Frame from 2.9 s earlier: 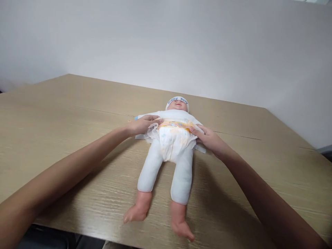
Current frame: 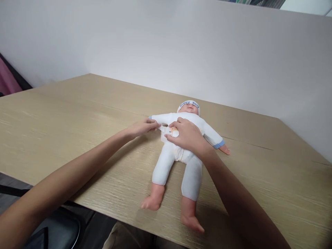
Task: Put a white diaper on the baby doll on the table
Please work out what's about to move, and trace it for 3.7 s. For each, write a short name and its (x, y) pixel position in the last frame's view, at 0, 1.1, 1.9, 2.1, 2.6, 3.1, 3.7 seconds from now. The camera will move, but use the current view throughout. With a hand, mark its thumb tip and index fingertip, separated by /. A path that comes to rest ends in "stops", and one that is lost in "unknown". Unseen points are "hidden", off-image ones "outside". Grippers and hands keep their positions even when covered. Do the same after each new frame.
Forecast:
white diaper: (177, 144) (180, 142) (185, 145) stops
left hand: (162, 125)/(153, 131) (171, 122)/(168, 120) (180, 158)/(169, 157) (179, 158)/(171, 158) (176, 156)/(169, 154) (178, 154)/(171, 145) (174, 149)/(174, 149)
right hand: (167, 134)/(169, 127) (188, 123)/(179, 116) (185, 163)/(188, 166) (184, 166)/(185, 163) (185, 163)/(190, 158) (191, 158)/(193, 159) (195, 161)/(193, 158)

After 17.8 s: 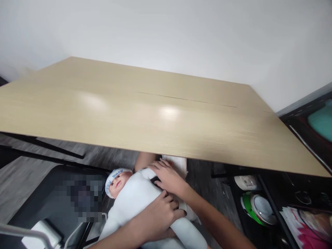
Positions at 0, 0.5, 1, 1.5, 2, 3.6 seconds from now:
baby doll in white clothes: (148, 211) (144, 211) (163, 211) (173, 164) (174, 128) (176, 104)
right hand: (156, 179)/(147, 168) (150, 180)/(145, 177) (187, 180)/(178, 173) (201, 148)/(200, 143) (194, 119)/(196, 117) (193, 102)/(198, 96)

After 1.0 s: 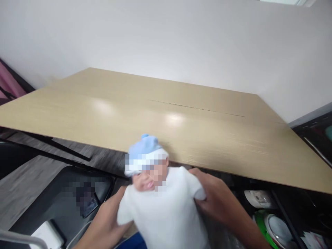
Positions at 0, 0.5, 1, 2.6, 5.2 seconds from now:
baby doll in white clothes: (169, 221) (179, 172) (180, 135) (182, 113) (180, 108)
left hand: (139, 202)/(142, 184) (156, 146)/(155, 139) (161, 121)/(153, 118) (162, 104)/(158, 95) unknown
right hand: (193, 190)/(185, 182) (208, 157)/(206, 152) (200, 127)/(202, 125) (199, 110)/(203, 104) unknown

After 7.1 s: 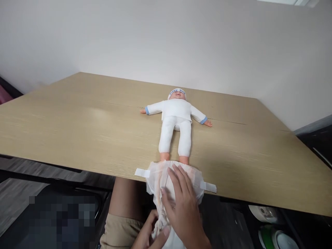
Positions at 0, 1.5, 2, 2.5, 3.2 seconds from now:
baby doll in white clothes: (176, 118) (178, 115) (178, 107) (178, 106) (176, 118)
white diaper: (174, 201) (174, 184) (170, 164) (172, 143) (173, 145)
left hand: (167, 224)/(171, 216) (189, 141)/(198, 139) (187, 115)/(194, 104) (186, 112)/(191, 101) (165, 145)/(171, 135)
right hand: (167, 189)/(168, 171) (165, 176)/(164, 156) (163, 139)/(164, 128) (168, 120)/(168, 115) (196, 140)/(184, 136)

